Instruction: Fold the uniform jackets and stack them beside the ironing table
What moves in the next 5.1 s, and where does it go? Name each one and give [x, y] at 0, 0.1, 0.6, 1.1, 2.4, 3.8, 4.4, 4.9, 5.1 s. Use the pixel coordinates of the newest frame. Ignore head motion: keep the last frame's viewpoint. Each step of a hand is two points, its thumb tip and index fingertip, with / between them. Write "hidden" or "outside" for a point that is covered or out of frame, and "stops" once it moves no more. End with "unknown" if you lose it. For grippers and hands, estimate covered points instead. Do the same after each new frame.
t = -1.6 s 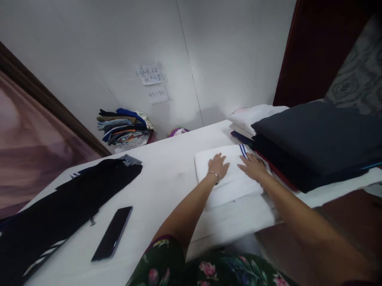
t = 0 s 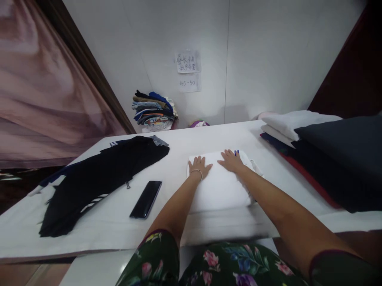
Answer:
left hand: [212, 163]/[205, 157] [212, 165]/[206, 158] [212, 164]/[205, 158] [205, 165]/[201, 158] [206, 209]/[207, 190] [212, 175]/[203, 165] [197, 166]/[191, 163] [198, 165]/[194, 165] [199, 166]/[194, 166]
right hand: [217, 160]/[220, 153] [219, 162]/[222, 156] [224, 168]/[226, 160] [230, 173]/[230, 165] [238, 208]/[229, 190] [231, 165]/[233, 158] [254, 166]/[257, 159] [252, 175]/[259, 165] [252, 170]/[258, 157]

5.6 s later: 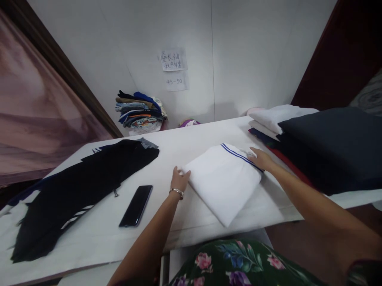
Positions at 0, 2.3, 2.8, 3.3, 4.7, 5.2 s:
white jacket with blue stripes: [223, 181] [219, 183] [218, 180] [219, 179] [202, 197] [201, 198]
left hand: [191, 170]/[180, 165] [198, 164]/[197, 168] [180, 177]/[178, 175] [197, 184]/[201, 182] [176, 193]/[181, 193] [176, 194]/[179, 192]
right hand: [246, 157]/[248, 148] [245, 178]/[236, 179] [241, 174]/[233, 174] [240, 175]/[235, 173] [232, 173]/[226, 166] [235, 176]/[227, 161]

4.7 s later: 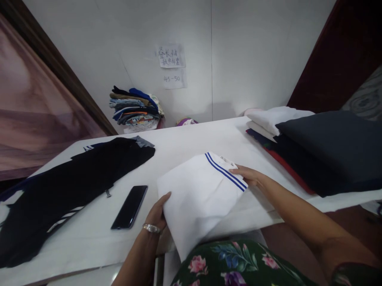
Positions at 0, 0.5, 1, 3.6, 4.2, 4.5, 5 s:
white jacket with blue stripes: [199, 199] [196, 200] [203, 184] [286, 114] stops
left hand: [173, 194]/[177, 194] [173, 195]/[176, 193] [180, 180]/[180, 176] [283, 106]/[265, 109] [272, 135]/[262, 133] [245, 160]/[239, 160] [223, 176]/[220, 176]
right hand: [230, 174]/[224, 166] [232, 177]/[225, 161] [247, 164]/[239, 145] [322, 102]/[330, 98] [288, 119]/[285, 113] [288, 120]/[286, 114] [287, 130]/[286, 121]

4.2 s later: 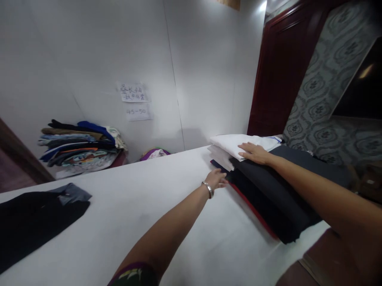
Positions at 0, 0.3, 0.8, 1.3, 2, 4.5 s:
black jacket with white stripes: [33, 222] [33, 222] [33, 222] [33, 222] [33, 222] [150, 235]
left hand: [228, 173]/[221, 169] [204, 207]/[200, 206] [172, 245]/[173, 241] [109, 266]/[115, 259] outside [125, 236]/[130, 233]
right hand: [239, 154]/[238, 147] [239, 156]/[238, 149] [241, 166]/[239, 156] [194, 238]/[187, 233] [162, 277]/[149, 268] [186, 232]/[186, 240]

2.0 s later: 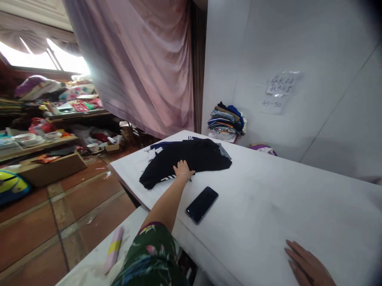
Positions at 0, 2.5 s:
black jacket with white stripes: [182, 157] [311, 231]
left hand: [194, 169]/[187, 160] [279, 208]/[279, 208]
right hand: [292, 270]/[285, 249] [362, 278]/[354, 285]

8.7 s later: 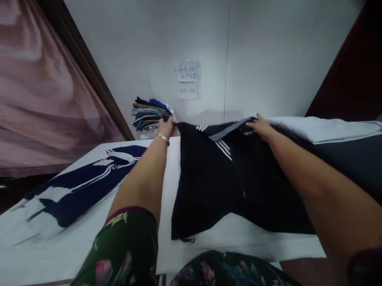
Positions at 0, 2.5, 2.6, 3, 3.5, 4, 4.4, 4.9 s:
black jacket with white stripes: [236, 176] [228, 193] [226, 193] [227, 198] [224, 193] stops
left hand: [173, 117]/[170, 119] [158, 203]/[155, 203] [163, 192]/[160, 191] [183, 168]/[176, 167] [142, 156]/[140, 155] [180, 171]/[176, 171] [174, 172]/[170, 175] [172, 184]/[168, 178]
right hand: [244, 125]/[250, 116] [314, 196]/[306, 188] [297, 192]/[292, 183] [245, 196]/[243, 185] [247, 198]/[244, 186] [247, 196]/[244, 185] [253, 194]/[251, 184] [293, 185]/[288, 179]

